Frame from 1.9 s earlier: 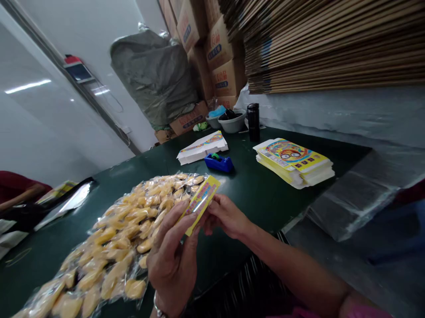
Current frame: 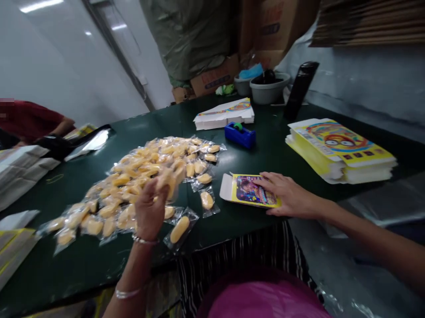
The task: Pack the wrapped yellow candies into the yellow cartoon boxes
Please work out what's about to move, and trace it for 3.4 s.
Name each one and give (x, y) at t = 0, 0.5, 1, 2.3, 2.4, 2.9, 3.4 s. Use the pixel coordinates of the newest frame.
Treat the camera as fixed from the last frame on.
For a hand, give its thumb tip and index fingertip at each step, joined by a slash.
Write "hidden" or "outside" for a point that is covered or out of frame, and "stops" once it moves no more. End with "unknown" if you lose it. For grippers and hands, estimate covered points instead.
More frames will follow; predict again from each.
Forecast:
yellow cartoon box: (252, 191) (259, 189) (263, 192) stops
handful of wrapped yellow candies: (169, 179) (210, 175) (233, 187) (233, 195) stops
wrapped yellow candy: (204, 178) (204, 178) (204, 178) (204, 178) (227, 172) (236, 179) hidden
left hand: (173, 183)/(170, 177) (209, 179)/(209, 176) (228, 185)/(235, 183) (216, 173)/(227, 165) (220, 172)/(227, 172) (239, 184)/(244, 182) (202, 202)/(206, 197)
right hand: (268, 211)/(253, 181) (276, 211)/(262, 181) (278, 210)/(265, 182) (278, 211)/(264, 182) (278, 211)/(264, 182) stops

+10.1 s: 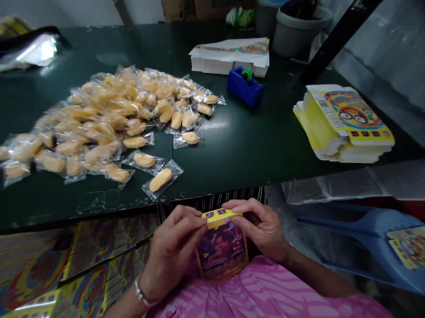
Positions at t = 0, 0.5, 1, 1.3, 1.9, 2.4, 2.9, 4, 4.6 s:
yellow cartoon box: (221, 245) (220, 244) (217, 216) (217, 182) (226, 176) (225, 176) (221, 140) (241, 155) (210, 166)
left hand: (201, 222)/(207, 218) (204, 217)/(207, 207) (200, 180)/(203, 177) (202, 152)/(202, 151) (215, 154)/(215, 154) (217, 152)/(213, 153) (207, 137)/(211, 124) (238, 168)/(252, 155) (194, 125)/(190, 120)
right hand: (233, 217)/(233, 215) (232, 208)/(234, 205) (232, 179)/(226, 177) (264, 113)/(258, 110) (254, 67)/(254, 77) (252, 88)/(252, 92) (273, 91)/(278, 98) (252, 152)/(240, 159) (234, 169)/(228, 159)

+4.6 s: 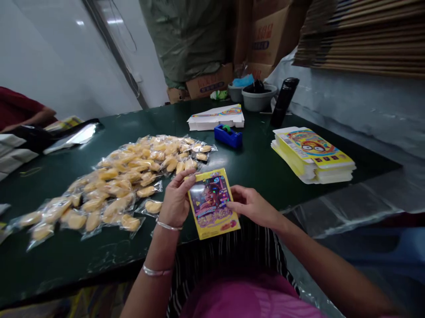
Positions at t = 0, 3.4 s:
yellow cartoon box: (213, 204) outside
left hand: (197, 176)/(194, 171) outside

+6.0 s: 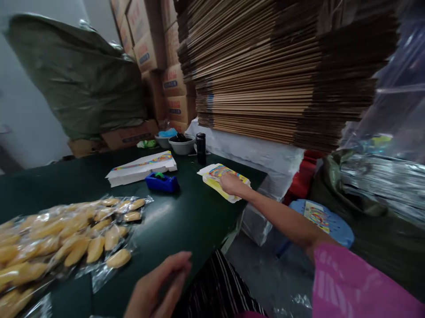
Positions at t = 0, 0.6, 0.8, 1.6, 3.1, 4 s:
yellow cartoon box: (222, 176) (179, 234) (177, 239) (179, 245) outside outside
left hand: (187, 262)/(190, 249) (162, 240)/(158, 231) (132, 270)/(108, 260) (148, 250)/(158, 263) outside outside
right hand: (220, 183)/(220, 182) (185, 219)/(185, 214) (177, 227)/(178, 229) (158, 252)/(154, 249) (181, 291)/(181, 278) (188, 285)/(192, 290)

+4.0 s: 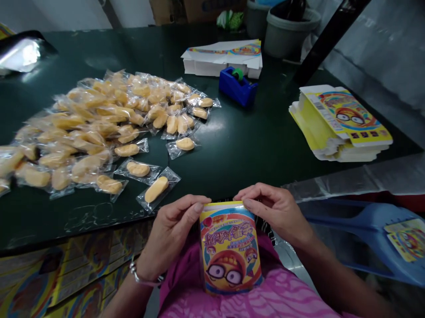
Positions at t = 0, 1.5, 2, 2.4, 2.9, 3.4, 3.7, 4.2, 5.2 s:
yellow cartoon box: (229, 247) hidden hidden hidden (220, 134) (240, 137) (212, 138) (225, 209) (227, 163)
wrapped yellow candies: (156, 189) (156, 189) (156, 189) (156, 189) (156, 189) hidden hidden hidden (174, 159)
right hand: (242, 200)/(244, 205) (254, 69)/(255, 72) (251, 75)/(249, 80) (249, 89)/(248, 93) (272, 138)/(263, 148) (255, 141)/(237, 153) (229, 155)/(240, 159) (245, 182)/(231, 171) (241, 182)/(226, 150)

